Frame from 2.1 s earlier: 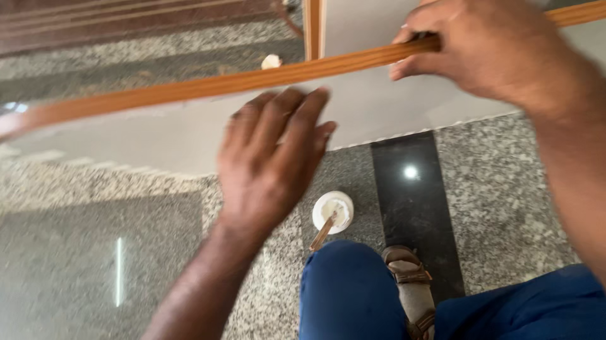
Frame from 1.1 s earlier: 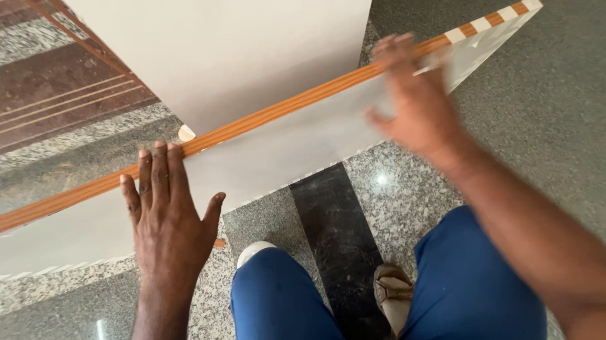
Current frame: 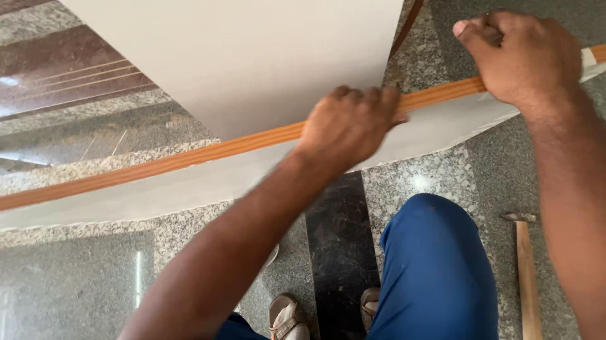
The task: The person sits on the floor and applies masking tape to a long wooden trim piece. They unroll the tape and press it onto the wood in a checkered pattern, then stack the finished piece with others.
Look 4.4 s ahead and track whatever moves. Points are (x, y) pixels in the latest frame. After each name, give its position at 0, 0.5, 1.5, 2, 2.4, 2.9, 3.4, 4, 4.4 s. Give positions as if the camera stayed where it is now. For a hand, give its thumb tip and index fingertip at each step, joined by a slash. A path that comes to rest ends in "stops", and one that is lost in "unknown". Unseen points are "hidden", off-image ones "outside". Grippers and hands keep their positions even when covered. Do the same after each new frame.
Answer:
long white board with wooden edge trim: (260, 165) (287, 156) (177, 182) (167, 186) (196, 188) (162, 193) (171, 190) (191, 196) (186, 195)
left hand: (405, 118)/(378, 100) (285, 146)/(267, 129) (117, 188)/(107, 167) (21, 201)/(7, 190) outside outside outside (14, 209)/outside (18, 207)/outside
right hand: (460, 28)/(483, 33) (389, 59)/(407, 61) (171, 142)/(206, 130) (140, 162)/(182, 150) (145, 168)/(177, 148) (149, 159)/(188, 150) (135, 164)/(177, 147) (107, 171)/(154, 151) (109, 168)/(156, 147)

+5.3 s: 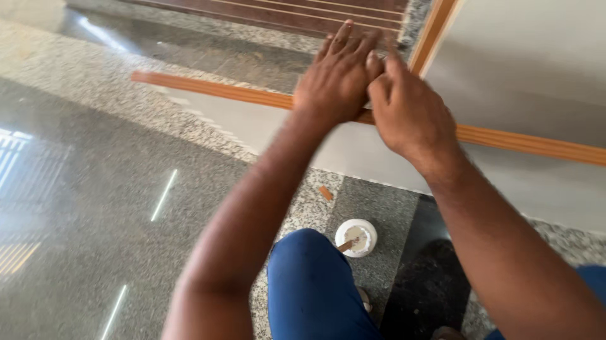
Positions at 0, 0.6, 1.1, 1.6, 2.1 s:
long white board with wooden edge trim: (464, 161) (462, 167) (502, 169) (476, 171) (472, 161)
left hand: (360, 68)/(363, 47) (355, 68)/(347, 68) (361, 66)/(360, 62) (365, 62)/(360, 64) (443, 68)/(415, 75)
right hand: (370, 80)/(378, 75) (477, 80)/(479, 60) outside (479, 99)/(496, 131) (553, 103)/(555, 115)

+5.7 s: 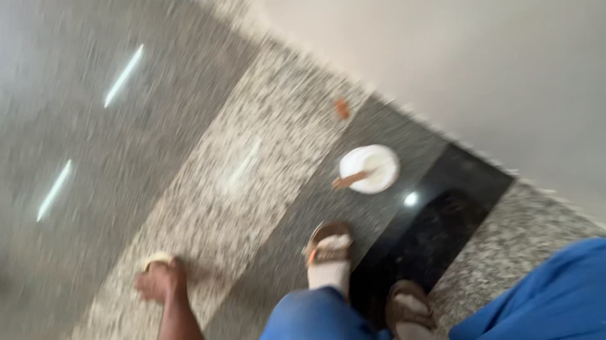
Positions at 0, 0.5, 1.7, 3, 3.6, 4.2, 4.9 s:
long white board with wooden edge trim: hidden (565, 98) outside (585, 77) outside outside outside
roll of masking tape: (159, 264) (471, 167) (465, 95) (489, 112) outside outside outside
left hand: (172, 251)/(148, 261) (456, 209)/(457, 174) (468, 121)/(469, 103) (538, 120)/(471, 100) outside outside outside

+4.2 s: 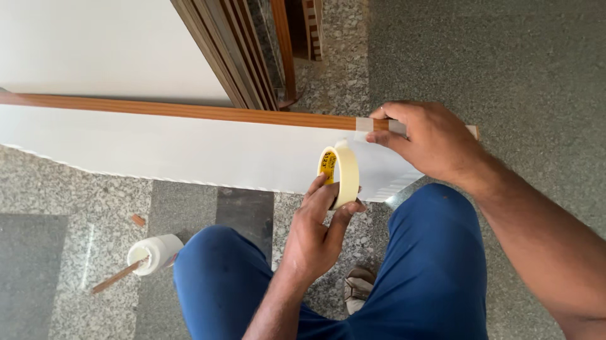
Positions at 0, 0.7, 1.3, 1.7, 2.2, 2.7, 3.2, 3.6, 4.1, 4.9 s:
long white board with wooden edge trim: (237, 142) (224, 144) (223, 140) (233, 143) (221, 141) (217, 140) (194, 167) (195, 165) (203, 161) (201, 166)
roll of masking tape: (338, 177) (335, 175) (329, 158) (339, 159) (333, 157) (364, 192) (297, 185) (298, 187) (298, 182) (304, 193)
left hand: (355, 202)/(358, 202) (349, 191)/(353, 194) (329, 154)/(343, 169) (334, 147)/(346, 169) (330, 140)/(342, 166) (347, 157)/(360, 175) (307, 200)/(319, 195) (302, 189)/(313, 204) (299, 179)/(314, 197) (303, 175)/(316, 198)
right hand: (369, 139)/(374, 121) (353, 130)/(354, 130) (335, 99)/(348, 91) (334, 119)/(336, 122) (335, 124)/(345, 120) (329, 145)/(351, 123) (304, 176)/(305, 140) (303, 140)/(311, 143) (302, 135)/(313, 135) (293, 175)/(310, 157)

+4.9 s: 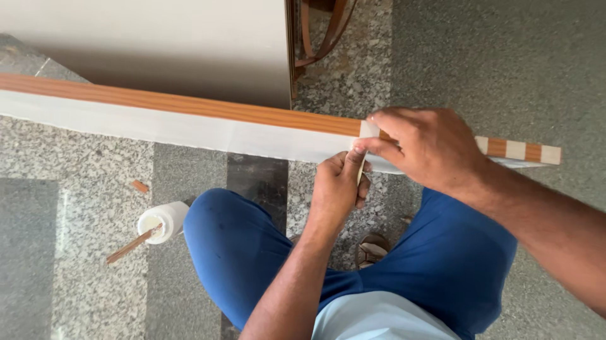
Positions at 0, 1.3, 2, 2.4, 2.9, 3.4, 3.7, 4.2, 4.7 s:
long white board with wooden edge trim: (251, 130) (223, 132) (231, 129) (239, 131) (247, 130) (222, 125) (223, 127) stops
roll of masking tape: (357, 164) (324, 164) (325, 161) (325, 163) (349, 181) (301, 165) (309, 161) (299, 154) (294, 152)
left hand: (358, 145)/(369, 169) (331, 167)/(339, 187) (330, 149)/(338, 179) (325, 145)/(338, 172) (344, 169)/(353, 191) (322, 188)/(331, 172) (324, 180)/(330, 181) (298, 155)/(315, 177) (294, 144)/(307, 172)
right hand: (359, 145)/(374, 125) (339, 101)/(346, 103) (331, 122)/(321, 111) (322, 148)/(340, 125) (327, 145)/(336, 123) (312, 154)/(306, 101) (316, 158)/(314, 142) (302, 93)/(311, 90) (296, 115)/(297, 119)

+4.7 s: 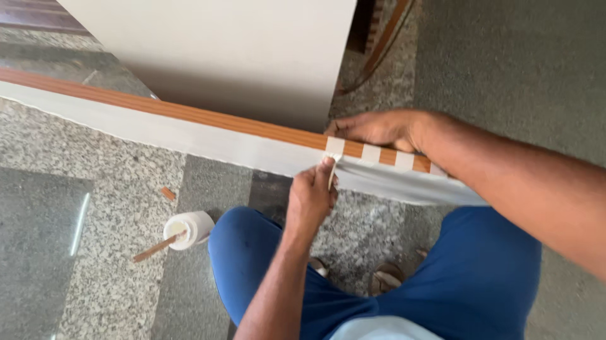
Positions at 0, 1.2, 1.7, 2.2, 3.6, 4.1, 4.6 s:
long white board with wooden edge trim: (265, 146) (270, 142) (287, 156) (280, 153) (286, 152) (254, 147) (259, 150)
roll of masking tape: (329, 170) (313, 177) (347, 182) (339, 190) (354, 204) (313, 201) (300, 170)
left hand: (331, 162)/(339, 189) (330, 194)/(330, 189) (366, 202)/(368, 205) (342, 191)/(353, 210) (344, 187)/(355, 207) (323, 204)/(328, 208) (301, 175)/(315, 188)
right hand: (334, 137)/(332, 141) (333, 164)/(355, 135) (362, 175)/(356, 152) (342, 133)/(347, 137) (340, 161)/(357, 137) (320, 175)/(323, 165) (307, 122)/(317, 118)

